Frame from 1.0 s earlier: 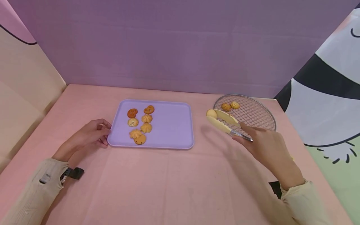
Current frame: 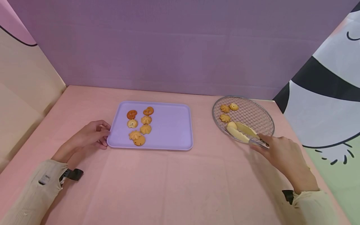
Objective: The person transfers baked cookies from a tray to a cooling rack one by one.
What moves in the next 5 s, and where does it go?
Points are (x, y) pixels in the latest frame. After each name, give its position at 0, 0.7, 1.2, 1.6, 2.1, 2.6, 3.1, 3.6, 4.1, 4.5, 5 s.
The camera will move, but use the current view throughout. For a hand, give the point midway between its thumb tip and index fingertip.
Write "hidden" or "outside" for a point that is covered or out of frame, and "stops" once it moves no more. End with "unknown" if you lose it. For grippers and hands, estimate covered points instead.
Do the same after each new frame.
yellow-tipped metal tongs: (251, 137) (252, 136) (245, 134) (236, 133) (220, 133) (202, 133) (188, 135) (179, 134) (168, 135) (164, 137) (163, 137)
right hand: (258, 140) (259, 139) (253, 137) (244, 136) (227, 136) (211, 136) (199, 137) (188, 136) (179, 136) (174, 139) (173, 141)

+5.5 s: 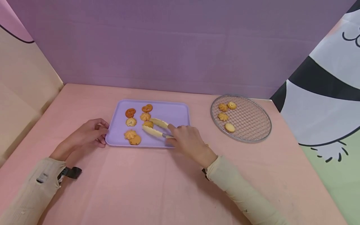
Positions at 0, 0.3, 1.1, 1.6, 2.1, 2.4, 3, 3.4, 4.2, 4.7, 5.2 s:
yellow-tipped metal tongs: (165, 131) (167, 131) (175, 131) (190, 126) (204, 116) (213, 112) (239, 105) (250, 106) (256, 114) stops
golden swirl cookie: (148, 124) (149, 124) (154, 124) (169, 116) (182, 105) (193, 100) (220, 92) (232, 92) (240, 102) (244, 104) (243, 106)
right hand: (176, 136) (177, 134) (186, 133) (200, 128) (212, 120) (222, 115) (245, 108) (254, 109) (260, 116) stops

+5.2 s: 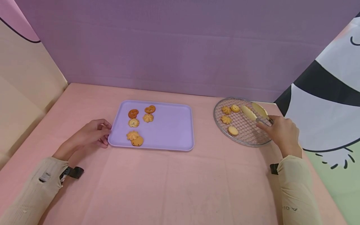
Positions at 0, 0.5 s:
yellow-tipped metal tongs: (261, 117) (251, 114)
right hand: (266, 122) (257, 118)

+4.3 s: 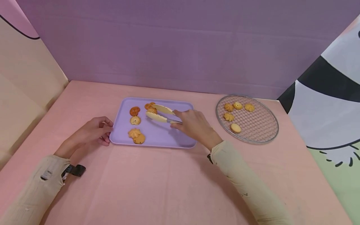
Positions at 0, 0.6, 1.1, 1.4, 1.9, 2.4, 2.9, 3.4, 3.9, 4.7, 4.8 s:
yellow-tipped metal tongs: (170, 117) (179, 117) (189, 119) (197, 121) (210, 122) (230, 118) (257, 113) (270, 117) (275, 121) (279, 123) (278, 122)
golden swirl cookie: (152, 111) (160, 109) (167, 110) (174, 111) (189, 111) (209, 105) (237, 99) (252, 103) (259, 109) (264, 112) (264, 112)
right hand: (180, 120) (189, 119) (198, 121) (205, 123) (219, 126) (239, 122) (263, 118) (275, 120) (279, 124) (283, 126) (283, 125)

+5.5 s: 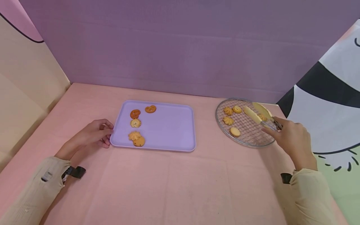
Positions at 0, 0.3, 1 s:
yellow-tipped metal tongs: (266, 121) (259, 118) hidden

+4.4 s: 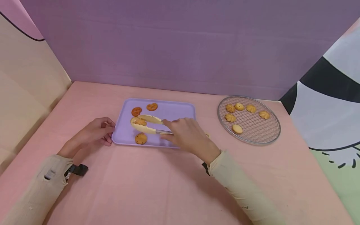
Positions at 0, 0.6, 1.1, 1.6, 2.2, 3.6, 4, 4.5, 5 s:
yellow-tipped metal tongs: (159, 128) (169, 131) (180, 133) (194, 137) (213, 140) (259, 138) (265, 140) (268, 141) (268, 142)
golden swirl cookie: (140, 122) (148, 124) (158, 126) (172, 127) (190, 128) (240, 123) (248, 124) (251, 128) (251, 128)
right hand: (170, 131) (180, 132) (191, 135) (205, 139) (223, 144) (265, 142) (271, 143) (274, 144) (274, 145)

